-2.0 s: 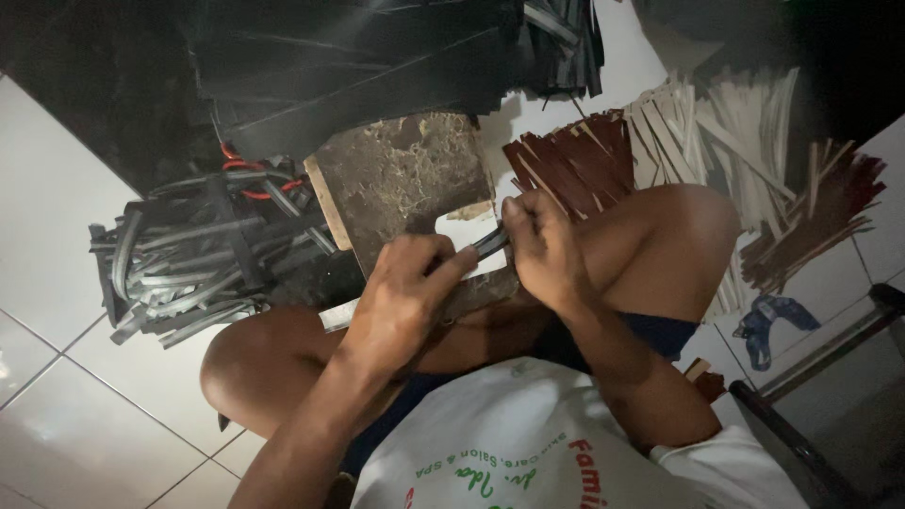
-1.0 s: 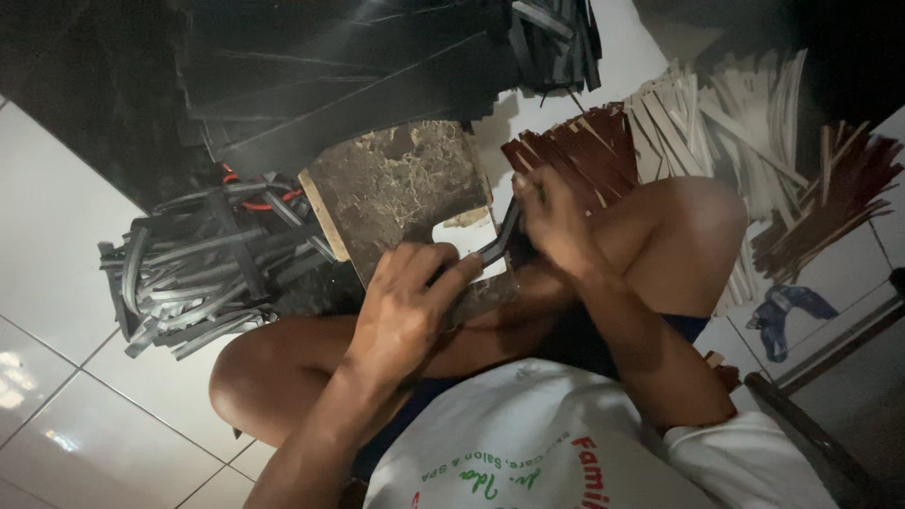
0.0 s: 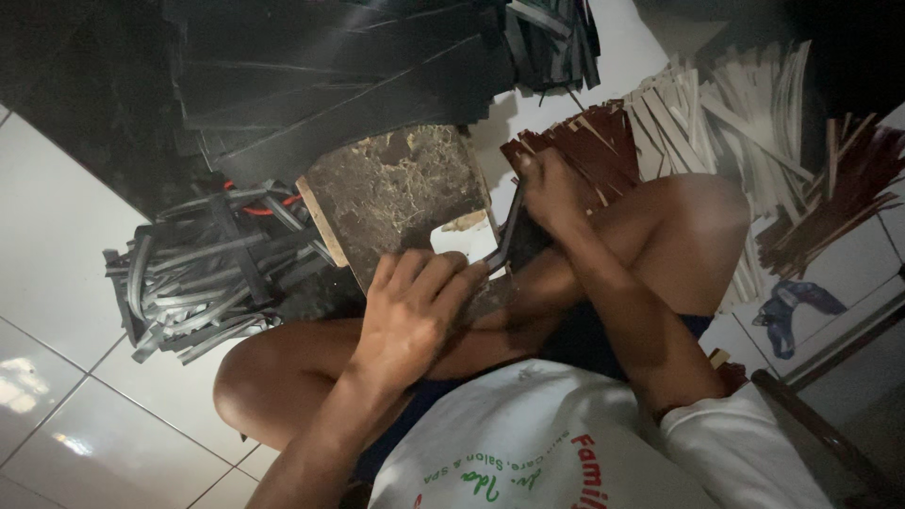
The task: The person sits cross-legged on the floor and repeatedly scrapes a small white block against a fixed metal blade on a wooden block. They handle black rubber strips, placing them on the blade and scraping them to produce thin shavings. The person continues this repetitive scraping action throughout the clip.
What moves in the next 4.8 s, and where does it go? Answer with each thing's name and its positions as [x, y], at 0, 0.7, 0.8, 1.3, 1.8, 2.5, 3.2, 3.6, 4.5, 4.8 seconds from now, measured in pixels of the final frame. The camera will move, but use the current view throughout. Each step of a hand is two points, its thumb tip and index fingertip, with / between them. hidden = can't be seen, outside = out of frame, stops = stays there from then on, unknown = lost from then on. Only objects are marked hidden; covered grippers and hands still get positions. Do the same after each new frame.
black rubber strip: [502, 249] [520, 223] [529, 214] [478, 76] outside outside hidden hidden hidden hidden
black rubber strip: hidden hidden hidden hidden [374, 134] [371, 287] [403, 348] [418, 365] [400, 353] [401, 343]
left hand: [460, 298]/[478, 264] [498, 297]/[498, 274] [505, 287]/[491, 276] [297, 206]/[284, 169] [347, 179]/[321, 123] [345, 342]/[348, 299] [452, 350]/[454, 316] [452, 341]/[447, 330] [451, 341]/[451, 321] [453, 338]/[463, 309]
right hand: [527, 158]/[533, 168] [552, 134]/[562, 144] [580, 121]/[589, 129] outside [456, 117]/[439, 75] [492, 253]/[474, 247] [502, 317]/[492, 301] [486, 346]/[485, 327] [552, 293]/[561, 272] [513, 316]/[503, 293]

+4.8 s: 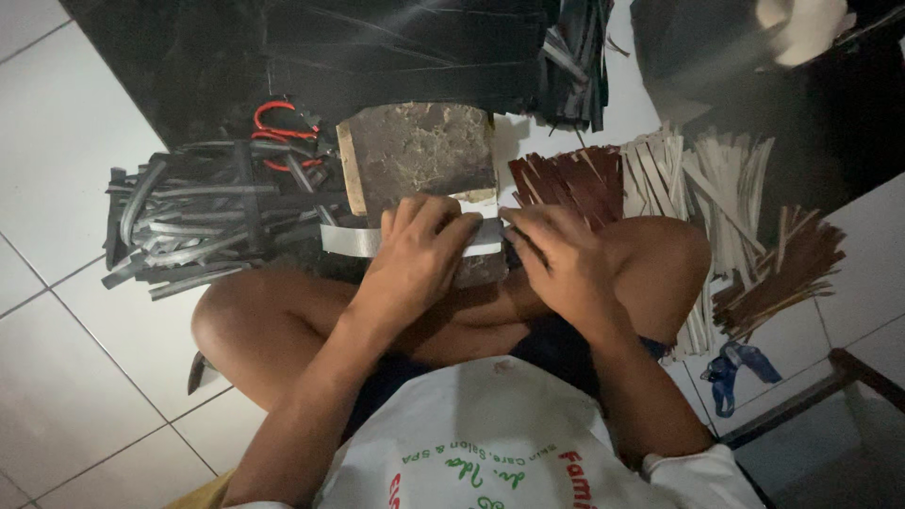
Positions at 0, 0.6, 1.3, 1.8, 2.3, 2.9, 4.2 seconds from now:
black rubber strip: [417, 239] [419, 240] [416, 243] [444, 225] [473, 216] [487, 214] [456, 175]
left hand: [461, 243]/[475, 218] [453, 253]/[475, 224] [436, 247]/[456, 217] [431, 237]/[456, 205] [445, 247]/[459, 199] [440, 228]/[462, 194] [421, 219]/[429, 151]
right hand: [512, 237]/[509, 213] [522, 232]/[499, 220] [499, 193]/[495, 202] [513, 174]/[509, 186] [527, 157]/[526, 171] [529, 145]/[534, 160] [459, 339]/[461, 310]

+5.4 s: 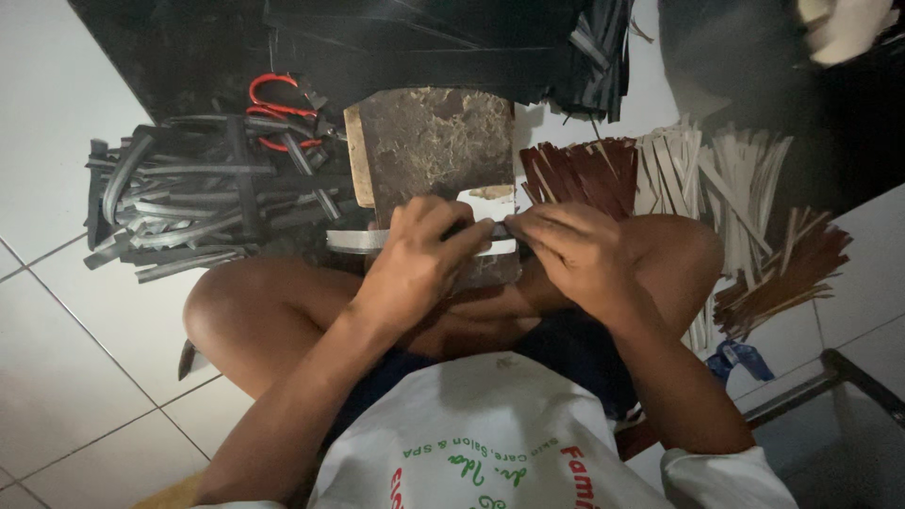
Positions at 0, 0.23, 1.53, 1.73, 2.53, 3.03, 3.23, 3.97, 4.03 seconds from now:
black rubber strip: [421, 239] [422, 239] [431, 245] [445, 239] [486, 234] [497, 236] [500, 235] [506, 236] [508, 235]
left hand: [476, 253]/[490, 225] [468, 255]/[488, 227] [451, 245]/[483, 215] [452, 244]/[484, 214] [468, 258]/[488, 216] [466, 246]/[493, 215] [471, 247]/[495, 214] stops
right hand: [522, 234]/[512, 217] [527, 232]/[508, 220] [523, 186]/[516, 194] [528, 178]/[523, 190] [533, 165]/[529, 180] [534, 160]/[533, 173] [533, 158]/[535, 168] stops

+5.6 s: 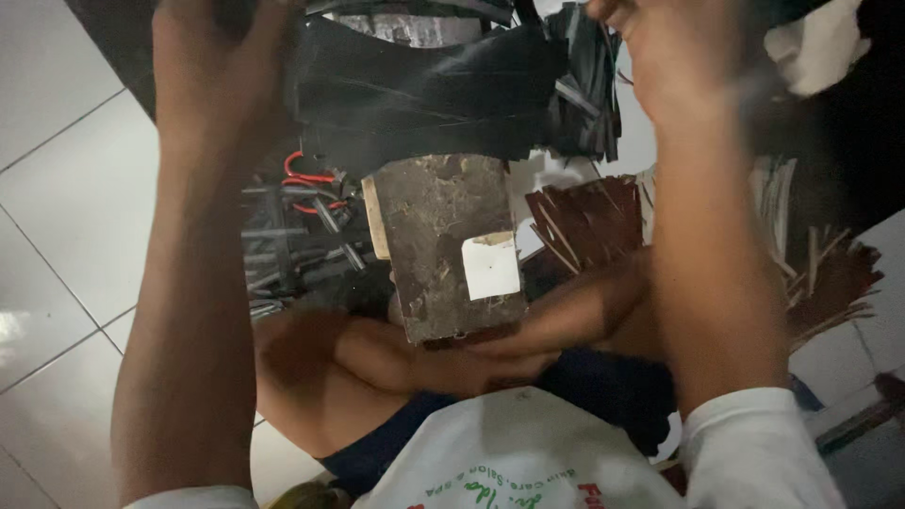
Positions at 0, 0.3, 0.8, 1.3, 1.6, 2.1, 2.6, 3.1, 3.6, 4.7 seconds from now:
black rubber strip: [523, 11] outside outside outside outside hidden hidden hidden hidden hidden
black rubber strip: [431, 4] outside outside hidden hidden hidden hidden hidden hidden hidden
black rubber strip: hidden hidden hidden [397, 112] [445, 98] [431, 224] [421, 272] [432, 268] [430, 271] [480, 254]
left hand: [293, 22]/[281, 6] [402, 147]/[402, 103] [363, 230]/[360, 201] [404, 164]/[398, 123] [421, 131]/[424, 83] [399, 256]/[411, 224] [487, 273]/[491, 243] [472, 278]/[489, 249] [482, 272]/[500, 244] [475, 260]/[496, 235]

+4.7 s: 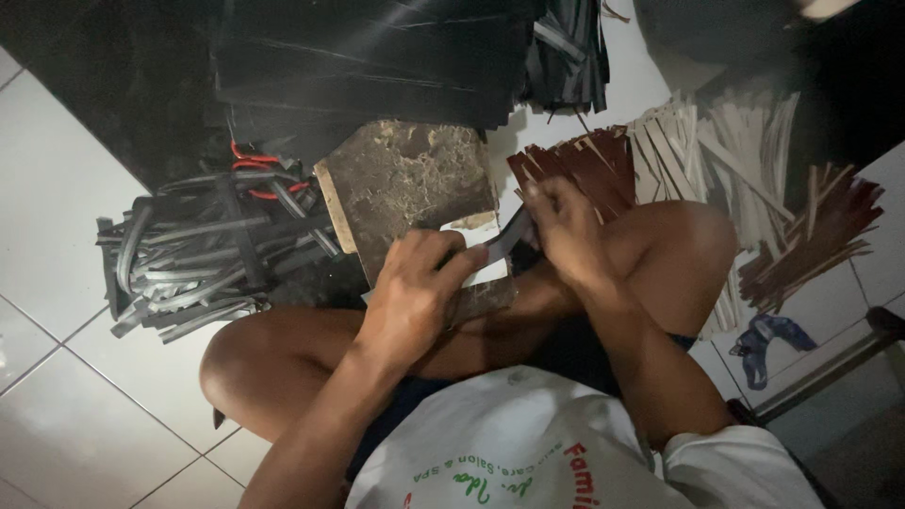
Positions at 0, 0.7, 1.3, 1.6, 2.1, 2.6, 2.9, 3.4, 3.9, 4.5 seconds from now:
black rubber strip: [467, 264] [501, 252] [521, 233] [553, 205] [482, 206] [395, 274] [392, 281] [397, 280] [409, 289] [422, 280]
left hand: [461, 276]/[482, 252] [471, 283]/[489, 253] [484, 288]/[501, 252] [490, 286]/[503, 250] [480, 246]/[488, 187] [449, 292]/[444, 256] [464, 280]/[463, 254] [448, 291]/[464, 260] [480, 294]/[481, 250] [447, 292]/[466, 257]
right hand: [531, 190]/[526, 202] [544, 167]/[543, 180] [557, 157]/[560, 170] [623, 132]/[631, 134] [498, 376]/[484, 352] [482, 255]/[477, 237] [494, 255]/[482, 239] [506, 260]/[480, 253] [500, 222]/[497, 225] [510, 208]/[505, 216]

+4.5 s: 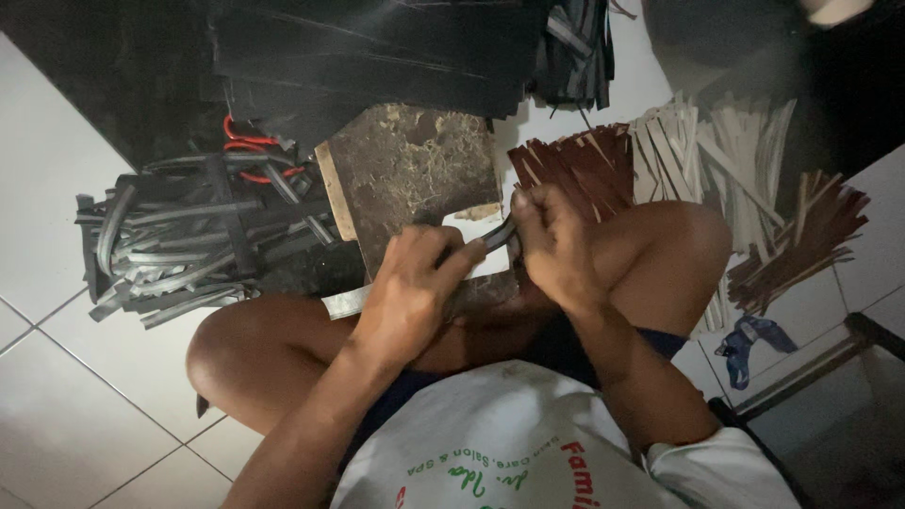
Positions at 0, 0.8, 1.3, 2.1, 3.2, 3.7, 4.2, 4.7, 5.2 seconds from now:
black rubber strip: [431, 269] [475, 252] [491, 250] [500, 243] [484, 267] [488, 252] [479, 248] [488, 245] [491, 243]
left hand: [457, 281]/[478, 246] [456, 275]/[481, 249] [463, 284]/[483, 250] [479, 268]/[490, 242] [478, 270]/[466, 263] [472, 264]/[469, 253] [440, 287]/[460, 261] [445, 284]/[472, 254] [450, 286]/[474, 257]
right hand: [519, 200]/[512, 208] [535, 178]/[530, 190] [537, 164]/[538, 177] [604, 149]/[577, 174] [503, 267]/[492, 264] [506, 236]/[501, 240] [501, 226]/[499, 236] [505, 215]/[500, 225] [509, 209]/[501, 217]

